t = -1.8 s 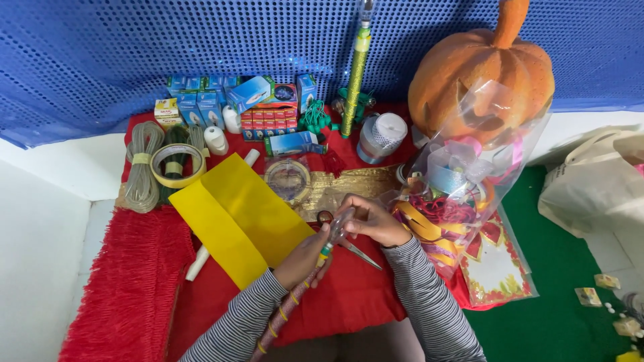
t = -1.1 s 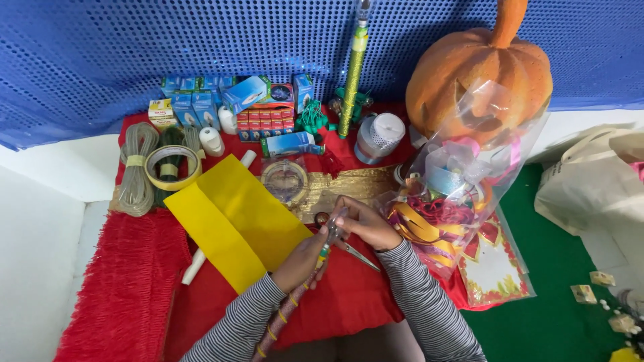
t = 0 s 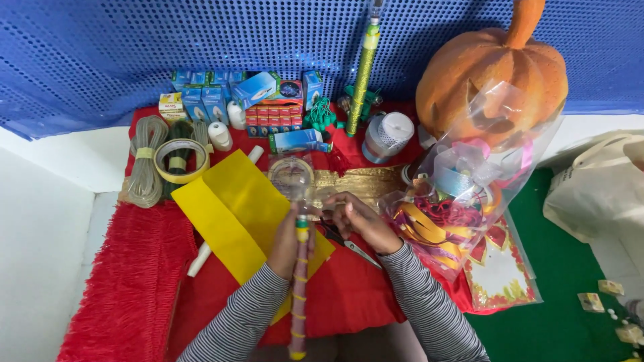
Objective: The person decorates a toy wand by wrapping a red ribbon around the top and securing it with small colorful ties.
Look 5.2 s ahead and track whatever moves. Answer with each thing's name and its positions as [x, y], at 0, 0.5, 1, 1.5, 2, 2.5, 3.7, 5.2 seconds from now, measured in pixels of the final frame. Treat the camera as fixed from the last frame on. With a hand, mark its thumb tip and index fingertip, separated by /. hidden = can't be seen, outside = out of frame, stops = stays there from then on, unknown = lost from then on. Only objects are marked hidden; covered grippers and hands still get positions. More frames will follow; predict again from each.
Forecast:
pink wand with yellow spiral and clear bulb tip: [300, 271] [286, 246] [288, 243] [296, 226] [299, 229] [293, 232] [304, 237] [302, 241]
small red fringe ribbon piece: [338, 161] [338, 161] [338, 161] [338, 161] [338, 161] [338, 161] [339, 157] [321, 217]
left hand: [291, 205]/[321, 214] [228, 208]/[256, 199] [235, 199]/[267, 198] [242, 198]/[280, 192] [286, 203]/[297, 197] [287, 198]/[296, 199] [294, 196]/[309, 197] [315, 215]/[311, 223]
right hand: [349, 202]/[328, 201] [312, 255]/[307, 232] [303, 274]/[294, 238] [312, 248]/[301, 226] [309, 252]/[301, 224] [385, 212]/[372, 192] [338, 155]/[341, 154] [329, 216]/[327, 197]

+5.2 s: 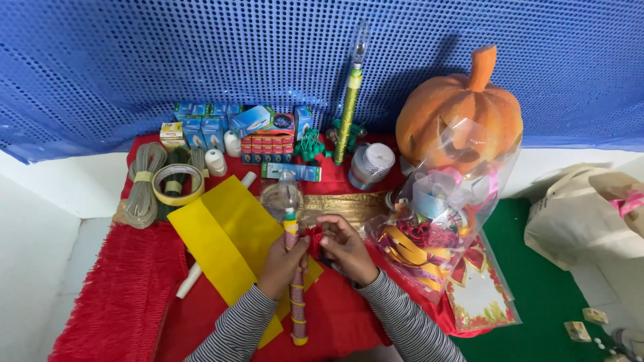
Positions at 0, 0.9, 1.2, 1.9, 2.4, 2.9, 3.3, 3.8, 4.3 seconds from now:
pink wand with yellow spiral and clear bulb tip: [295, 263] [287, 265] [288, 265] [291, 261] [288, 259] [286, 255] [284, 255] [280, 253] [285, 256]
small red fringe ribbon piece: [314, 239] [312, 237] [321, 237] [317, 232] [302, 239] [299, 238] [300, 239] [299, 231] [298, 237]
left hand: [308, 238]/[304, 246] [310, 234]/[291, 223] [304, 229]/[292, 220] [311, 240]/[300, 218] [299, 238]/[290, 215] [296, 236]/[289, 212] [294, 236]/[286, 212] [290, 232]/[283, 215] [297, 234]/[291, 215]
right hand: [322, 239]/[320, 221] [327, 241]/[321, 232] [330, 234]/[327, 223] [332, 239]/[320, 208] [306, 247]/[304, 221] [301, 248]/[305, 240] [320, 228]/[323, 228] [335, 221]/[331, 224] [330, 226]/[329, 216]

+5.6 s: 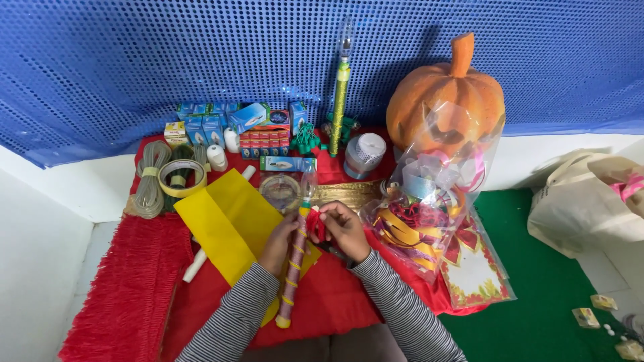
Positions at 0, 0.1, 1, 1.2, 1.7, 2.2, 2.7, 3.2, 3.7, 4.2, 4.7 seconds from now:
pink wand with yellow spiral and clear bulb tip: [298, 249] [301, 252] [305, 256] [306, 256] stops
small red fringe ribbon piece: [315, 224] [316, 229] [326, 241] [324, 240] [322, 234] [321, 224] stops
left hand: [298, 221]/[306, 209] [306, 226]/[310, 212] [316, 236]/[310, 214] [313, 234]/[309, 213] [318, 238]/[310, 217] stops
right hand: [323, 215]/[321, 211] [319, 218]/[316, 213] [332, 233]/[324, 223] [322, 246]/[317, 234] [333, 226]/[333, 220] [328, 215]/[328, 210] [326, 214]/[326, 208] stops

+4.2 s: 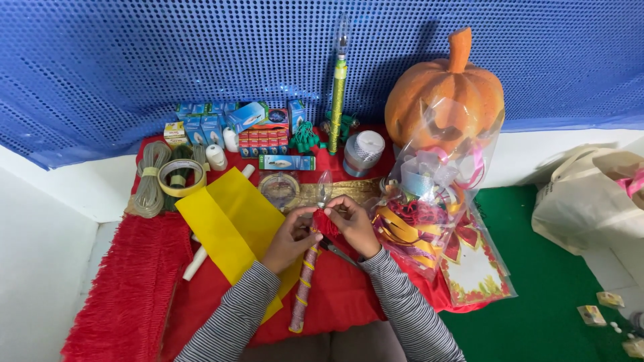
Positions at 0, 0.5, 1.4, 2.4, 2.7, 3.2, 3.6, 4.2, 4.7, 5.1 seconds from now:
pink wand with yellow spiral and clear bulb tip: [310, 253] [309, 253] [309, 252] [309, 252] [310, 252] [305, 251] [298, 250] [298, 252] stops
small red fringe ribbon piece: [325, 223] [324, 222] [325, 221] [327, 224] [329, 224] [328, 222] [328, 224] [330, 225] [326, 234] [325, 236]
left hand: [321, 237]/[313, 207] [319, 236]/[313, 206] [320, 234]/[314, 206] [323, 239]/[319, 208] [322, 242]/[316, 210] [320, 234]/[308, 201] [313, 228]/[296, 197] [313, 232]/[296, 203] [318, 228]/[318, 216] [315, 229]/[314, 220]
right hand: [325, 208]/[327, 204] [325, 208]/[326, 205] [326, 207]/[328, 205] [328, 213]/[325, 208] [330, 213]/[328, 210] [331, 206]/[328, 207] [324, 209]/[322, 207] [326, 208]/[323, 207] [318, 221]/[317, 220] [318, 223]/[317, 223]

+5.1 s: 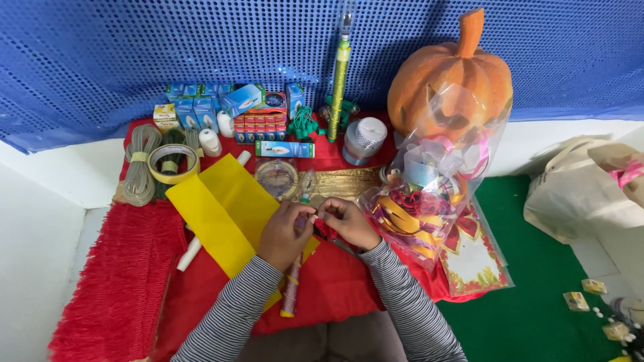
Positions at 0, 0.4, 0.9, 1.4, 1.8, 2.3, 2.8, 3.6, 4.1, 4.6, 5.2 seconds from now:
small red fringe ribbon piece: [324, 227] [324, 228] [325, 230] [326, 231] [326, 231] [326, 230] [327, 230] [326, 224] [322, 229] [329, 225] [329, 209]
left hand: [314, 220]/[313, 211] [314, 222]/[313, 217] [316, 225]/[315, 220] [316, 227]/[313, 223] [318, 223]/[317, 217] [318, 222]/[314, 218] [317, 223]/[315, 220] [310, 219]/[311, 213] [310, 219]/[312, 220] [299, 213]/[301, 210] [292, 206]/[302, 212]
right hand: [317, 214]/[316, 214] [319, 218]/[317, 217] [319, 220]/[316, 220] [320, 217]/[318, 219] [318, 220]/[317, 221] [318, 217]/[317, 219] [318, 217]/[317, 219] [322, 206]/[314, 208] [314, 222]/[313, 220] [321, 210]/[318, 209] [335, 194]/[340, 204]

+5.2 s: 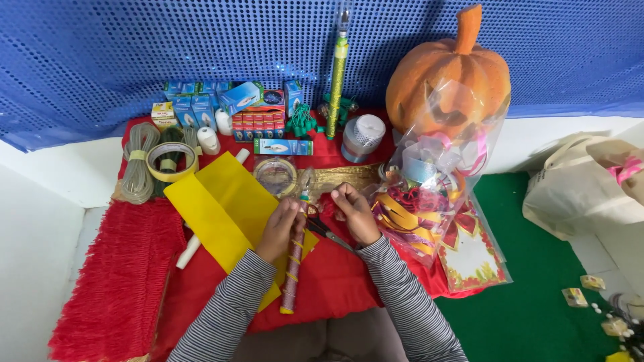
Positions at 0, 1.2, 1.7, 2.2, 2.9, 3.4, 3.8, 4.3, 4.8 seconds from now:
left hand: [291, 203]/[301, 209] [308, 209]/[311, 207] [310, 212]/[312, 208] [309, 214]/[312, 203] [310, 220]/[318, 206] [314, 225]/[319, 202] [310, 222]/[320, 204] stops
right hand: [334, 191]/[338, 201] [310, 215]/[311, 205] [314, 210]/[313, 206] [321, 204]/[318, 206] [326, 201]/[323, 209] [328, 199]/[327, 197] [327, 201]/[324, 197] [326, 203]/[324, 198] [337, 196]/[335, 203]

